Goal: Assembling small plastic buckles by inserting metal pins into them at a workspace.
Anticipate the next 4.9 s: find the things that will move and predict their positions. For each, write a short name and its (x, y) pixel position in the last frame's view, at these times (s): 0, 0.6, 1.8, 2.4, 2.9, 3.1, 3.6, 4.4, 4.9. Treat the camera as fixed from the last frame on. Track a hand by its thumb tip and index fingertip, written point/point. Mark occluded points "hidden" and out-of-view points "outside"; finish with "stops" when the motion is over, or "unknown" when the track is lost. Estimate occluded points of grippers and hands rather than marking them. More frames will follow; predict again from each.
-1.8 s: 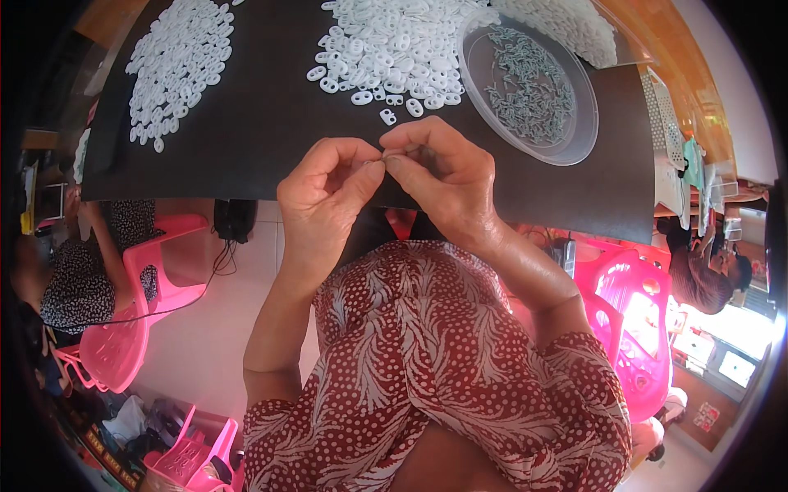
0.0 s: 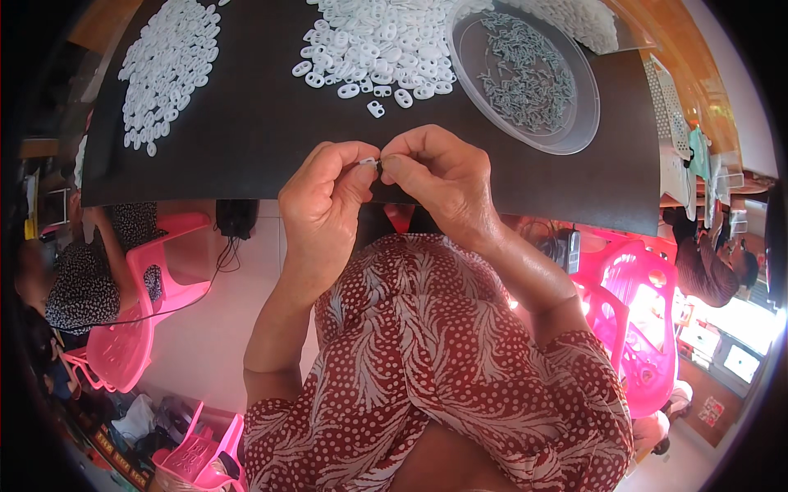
white two-hole buckle insert: (367, 161) (375, 164) (334, 144) (354, 143) (355, 145) (355, 147) (377, 154) (391, 157) (392, 160)
small metal spring pin: (378, 161) (383, 160) (343, 139) (366, 135) (367, 139) (366, 139) (388, 145) (399, 150) (399, 155)
white oval buckle shell: (403, 97) (403, 97) (403, 97) (401, 109) (400, 118) (395, 122) (412, 140) (411, 139) (408, 146)
left hand: (373, 162)/(373, 152) (380, 165)/(381, 153) (336, 146)/(330, 132) (355, 148)/(353, 130) (356, 148)/(357, 130) (358, 151)/(357, 133) (380, 157)/(376, 133) (399, 159)/(383, 126) (398, 160)/(385, 130)
right hand: (392, 163)/(391, 160) (394, 162)/(394, 165) (416, 168)/(416, 150) (409, 115)/(415, 115) (413, 119)/(416, 113) (411, 122)/(416, 118) (419, 142)/(419, 124) (421, 136)/(416, 127) (418, 145)/(414, 133)

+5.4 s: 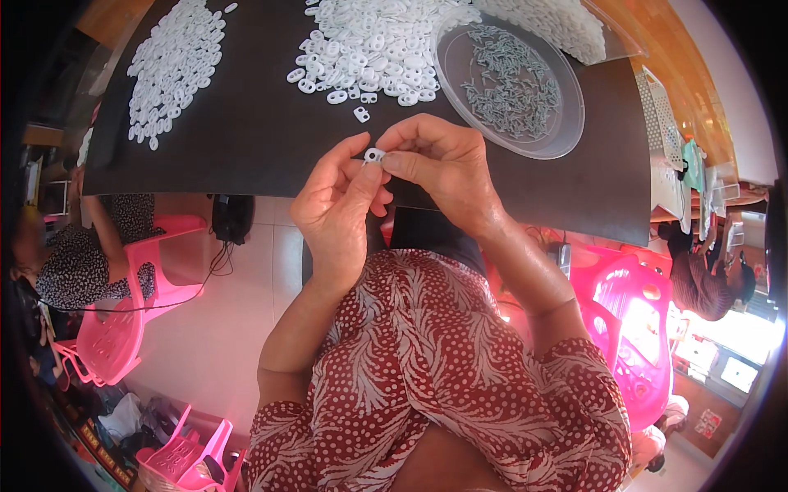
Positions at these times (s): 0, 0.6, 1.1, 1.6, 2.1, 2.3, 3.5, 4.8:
white two-hole buckle insert: (371, 164) (383, 167) (384, 174) (383, 179) (383, 189) (384, 189) (385, 191) (374, 205)
white oval buckle shell: (374, 156) (382, 156) (383, 162) (380, 169) (380, 176) (380, 175) (383, 180) (373, 195)
left hand: (376, 164)/(367, 137) (368, 158)/(370, 140) (368, 167)/(372, 146) (367, 179)/(366, 153) (372, 185)/(370, 158) (374, 184)/(372, 158) (370, 188)/(375, 165) (352, 203)/(360, 181)
right hand: (389, 158)/(387, 149) (387, 178)/(389, 148) (391, 184)/(395, 156) (389, 188)/(393, 161) (392, 190)/(394, 167) (395, 178)/(395, 164) (390, 199)/(393, 173) (364, 219)/(380, 182)

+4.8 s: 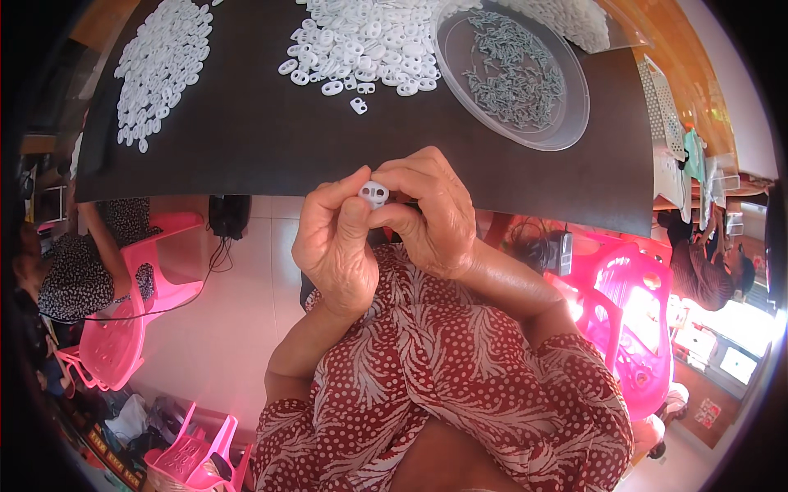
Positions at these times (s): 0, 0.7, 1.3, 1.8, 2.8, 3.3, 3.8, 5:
white two-hole buckle insert: (376, 203) (375, 203) outside hidden hidden hidden hidden hidden
white oval buckle shell: (374, 192) (375, 197) outside hidden hidden hidden hidden hidden
white two-hole buckle insert: (358, 106) (358, 106) (359, 113) (369, 126) (389, 165) (388, 178) hidden (377, 165)
left hand: (352, 202)/(359, 176) (359, 204)/(367, 182) (347, 121)/(358, 107) (362, 119)/(362, 115) (390, 171)/(388, 151) (380, 170)/(381, 165) unknown
right hand: (364, 218)/(381, 178) (365, 210)/(384, 185) outside outside (470, 68)/(477, 69) (473, 67)/(476, 65) (479, 64)/(473, 61) (478, 92)/(480, 84)

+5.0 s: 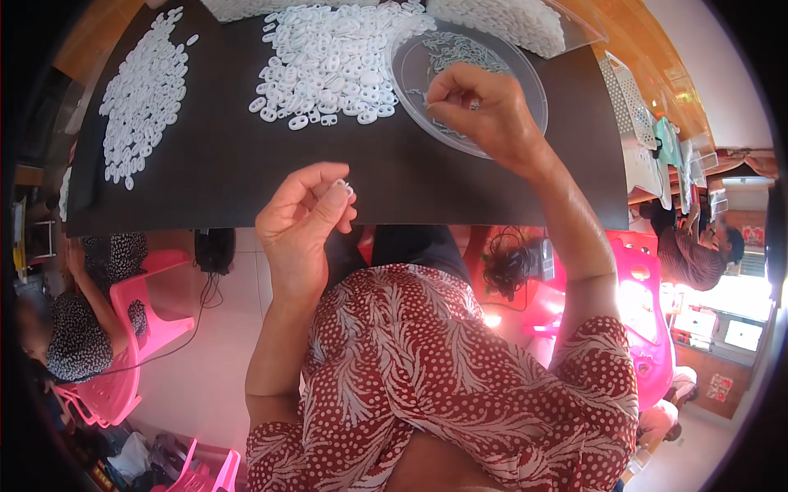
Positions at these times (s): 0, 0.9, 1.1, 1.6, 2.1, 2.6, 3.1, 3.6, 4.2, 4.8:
white two-hole buckle insert: (345, 188) (340, 200) (341, 205) (330, 198) (327, 199) (283, 195) (284, 187) (298, 187) (300, 195) (301, 196)
small metal spring pin: (426, 107) (350, 198) (349, 201) (340, 194) (333, 195) (291, 187) (291, 179) (304, 179) (307, 187) (304, 191)
white oval buckle shell: (298, 122) (298, 122) (298, 122) (298, 122) (298, 122) (299, 123) (307, 139) (313, 161) (310, 173) (306, 179)
left hand: (342, 187)/(342, 171) (339, 205)/(336, 192) (337, 205)/(337, 194) (333, 204)/(324, 186) (332, 204)/(321, 185) (287, 199)/(276, 179) (287, 191)/(279, 171) (299, 189)/(294, 173) (304, 196)/(297, 182) (301, 198)/(295, 183)
right hand: (436, 110)/(437, 101) (358, 201)/(358, 187) (354, 207)/(355, 192) (347, 194)/(344, 184) (343, 196)/(342, 192) (318, 133)/(318, 127) (317, 135)/(318, 132) (319, 150)/(315, 155) (317, 164)/(311, 165) (315, 171)/(312, 173)

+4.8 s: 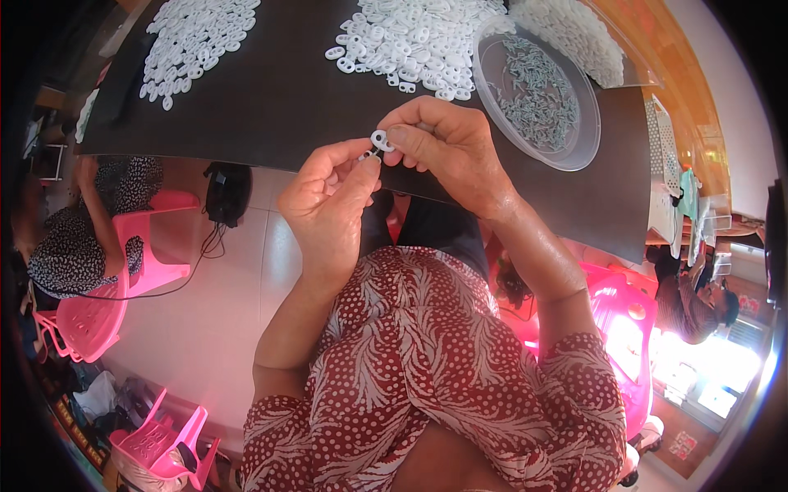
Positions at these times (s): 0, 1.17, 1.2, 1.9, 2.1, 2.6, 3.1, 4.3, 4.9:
white two-hole buckle insert: (371, 156) (381, 156) (384, 156) (402, 163) (401, 167) (396, 181) (395, 187) outside hidden
white oval buckle shell: (382, 140) (384, 143) (386, 144) (408, 151) (407, 155) (400, 168) (399, 178) outside hidden
left hand: (372, 158)/(367, 142) (370, 148)/(369, 123) (372, 149)/(372, 125) (392, 161)/(393, 129) (388, 168)/(392, 139) (376, 184)/(379, 154) (379, 194)/(382, 167) (350, 81)/(370, 54) (340, 101)/(368, 81)
right hand: (396, 134)/(388, 136) (389, 176)/(386, 142) (390, 174)/(389, 140) (411, 173)/(413, 143) (411, 175)/(412, 143) (391, 190)/(407, 151) (388, 189)/(405, 158) outside (597, 4)/outside

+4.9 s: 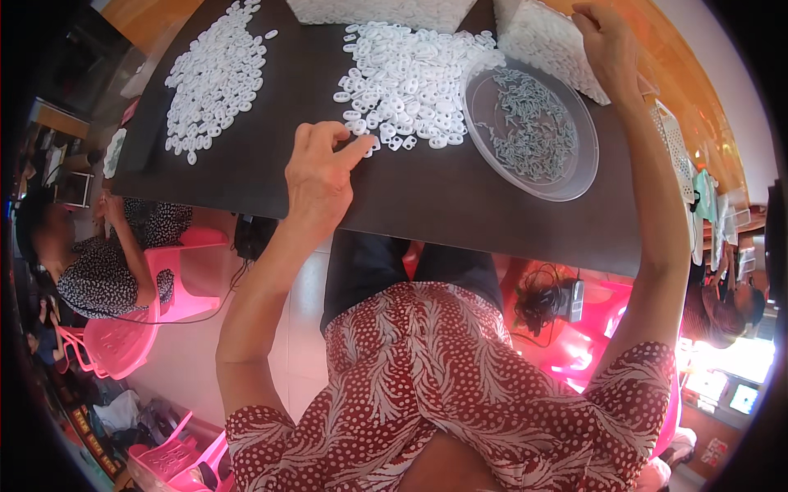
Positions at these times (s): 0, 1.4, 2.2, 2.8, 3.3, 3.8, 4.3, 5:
white two-hole buckle insert: (371, 149) (381, 151) hidden hidden hidden (396, 164) (411, 194) (404, 200)
small metal spring pin: hidden hidden hidden hidden hidden (488, 139) (419, 192) (413, 202)
left hand: (345, 155)/(367, 136) (367, 158)/(373, 147) (375, 159)/(383, 150) (378, 153)/(378, 150) (379, 160)/(382, 154) (397, 170)/(395, 160) (414, 193)/(414, 190) (407, 203)/(408, 200)
right hand: (579, 21)/(578, 14) (483, 126)/(483, 118) (481, 124)/(482, 122) (481, 120)/(485, 117) (486, 121)/(491, 121) (498, 149)/(495, 140) (429, 195)/(428, 185) (422, 204)/(421, 192)

